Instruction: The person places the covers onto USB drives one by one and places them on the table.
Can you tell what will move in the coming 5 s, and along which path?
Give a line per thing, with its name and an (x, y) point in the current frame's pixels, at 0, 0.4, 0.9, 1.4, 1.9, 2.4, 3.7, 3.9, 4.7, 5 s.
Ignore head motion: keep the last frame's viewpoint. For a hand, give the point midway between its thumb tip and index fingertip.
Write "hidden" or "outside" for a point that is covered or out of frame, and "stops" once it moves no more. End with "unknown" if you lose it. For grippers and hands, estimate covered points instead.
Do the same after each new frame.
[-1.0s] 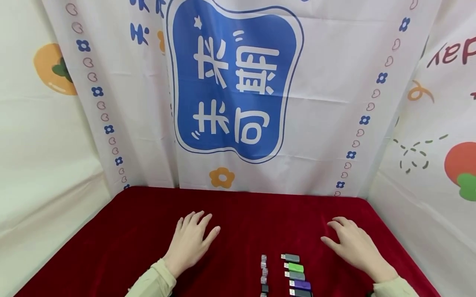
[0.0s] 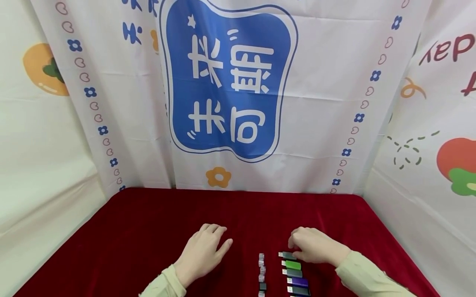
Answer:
gray USB drive: (287, 255) (287, 255) (286, 256) (290, 248) (296, 230) (298, 231) (304, 227) stops
left hand: (222, 235) (224, 238) (227, 242) (232, 243) (238, 239) (247, 244) (254, 250) (256, 252) (261, 256) (260, 256)
right hand: (284, 252) (289, 256) (284, 249) (288, 251) (288, 235) (291, 235) (296, 231) stops

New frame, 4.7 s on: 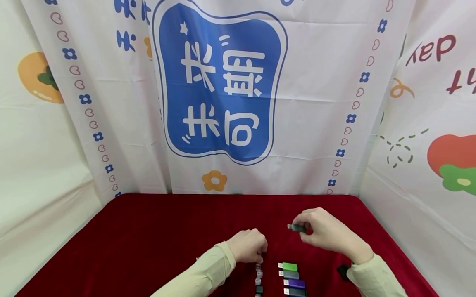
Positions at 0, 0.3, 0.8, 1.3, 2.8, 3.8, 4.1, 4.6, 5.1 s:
gray USB drive: (297, 228) (297, 228) (296, 229) (296, 228) (294, 222) (286, 226) (286, 227) (283, 230) (283, 231)
clear USB cap: (260, 257) (260, 255) (259, 254) (262, 237) (261, 223) (267, 227) (268, 227) stops
left hand: (257, 258) (256, 258) (250, 255) (255, 240) (258, 226) (263, 230) (264, 231) stops
right hand: (291, 232) (290, 233) (290, 234) (289, 232) (286, 225) (277, 231) (277, 232) (275, 235) (275, 236)

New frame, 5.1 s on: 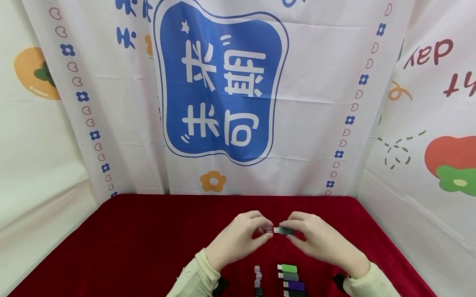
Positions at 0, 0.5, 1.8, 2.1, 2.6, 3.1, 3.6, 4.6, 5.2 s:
gray USB drive: (284, 231) (283, 232) (280, 232) (280, 232) (279, 232) (278, 234) (278, 236) (278, 245) (278, 246)
clear USB cap: (269, 230) (270, 231) (271, 231) (271, 231) (271, 232) (270, 233) (269, 236) (272, 245) (273, 245)
left hand: (266, 234) (266, 234) (265, 233) (265, 234) (265, 234) (264, 239) (262, 238) (254, 245) (253, 245)
right hand: (276, 236) (274, 237) (273, 236) (274, 237) (271, 236) (270, 238) (272, 240) (273, 246) (280, 252)

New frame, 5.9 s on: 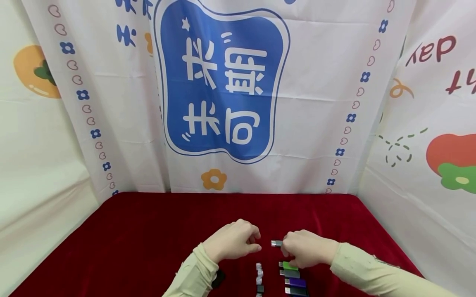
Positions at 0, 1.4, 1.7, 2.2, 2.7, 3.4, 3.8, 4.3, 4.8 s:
green USB drive: (289, 266) (286, 259) (288, 236) (291, 225) (296, 221) (292, 225) stops
left hand: (254, 246) (254, 247) (253, 247) (253, 249) (256, 261) (254, 263) (254, 264) (254, 267) (254, 269)
right hand: (284, 261) (284, 259) (283, 241) (282, 230) (289, 228) (284, 231) stops

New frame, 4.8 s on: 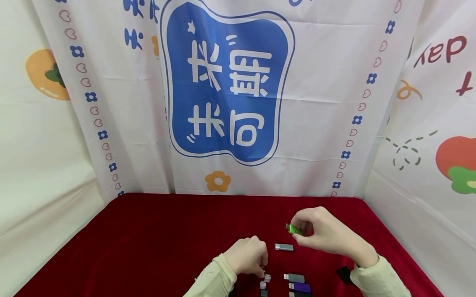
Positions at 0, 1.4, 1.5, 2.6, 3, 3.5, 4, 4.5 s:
clear USB cap: (264, 269) hidden hidden (272, 223) (274, 225) (275, 226) (276, 227) (278, 230)
left hand: (258, 272) (257, 260) (257, 258) (268, 226) (270, 227) (271, 228) (272, 229) (273, 232)

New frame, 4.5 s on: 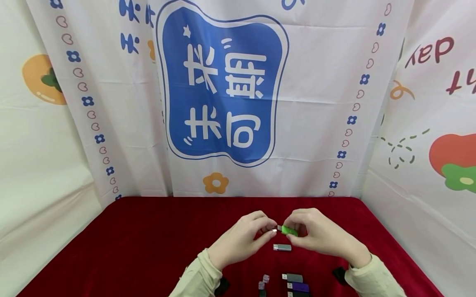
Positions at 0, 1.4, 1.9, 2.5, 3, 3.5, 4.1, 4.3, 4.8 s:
green USB drive: (288, 230) (285, 231) (283, 230) (282, 231) (282, 233) (282, 233) (281, 247) (281, 248) (281, 253)
clear USB cap: (274, 229) (275, 231) (274, 230) (273, 231) (274, 232) (274, 232) (275, 247) (276, 248) (275, 253)
left hand: (270, 232) (269, 234) (269, 233) (268, 234) (268, 236) (264, 233) (259, 231) (259, 232) (260, 235)
right hand: (279, 235) (275, 237) (273, 235) (274, 237) (274, 237) (275, 236) (276, 249) (276, 251) (277, 255)

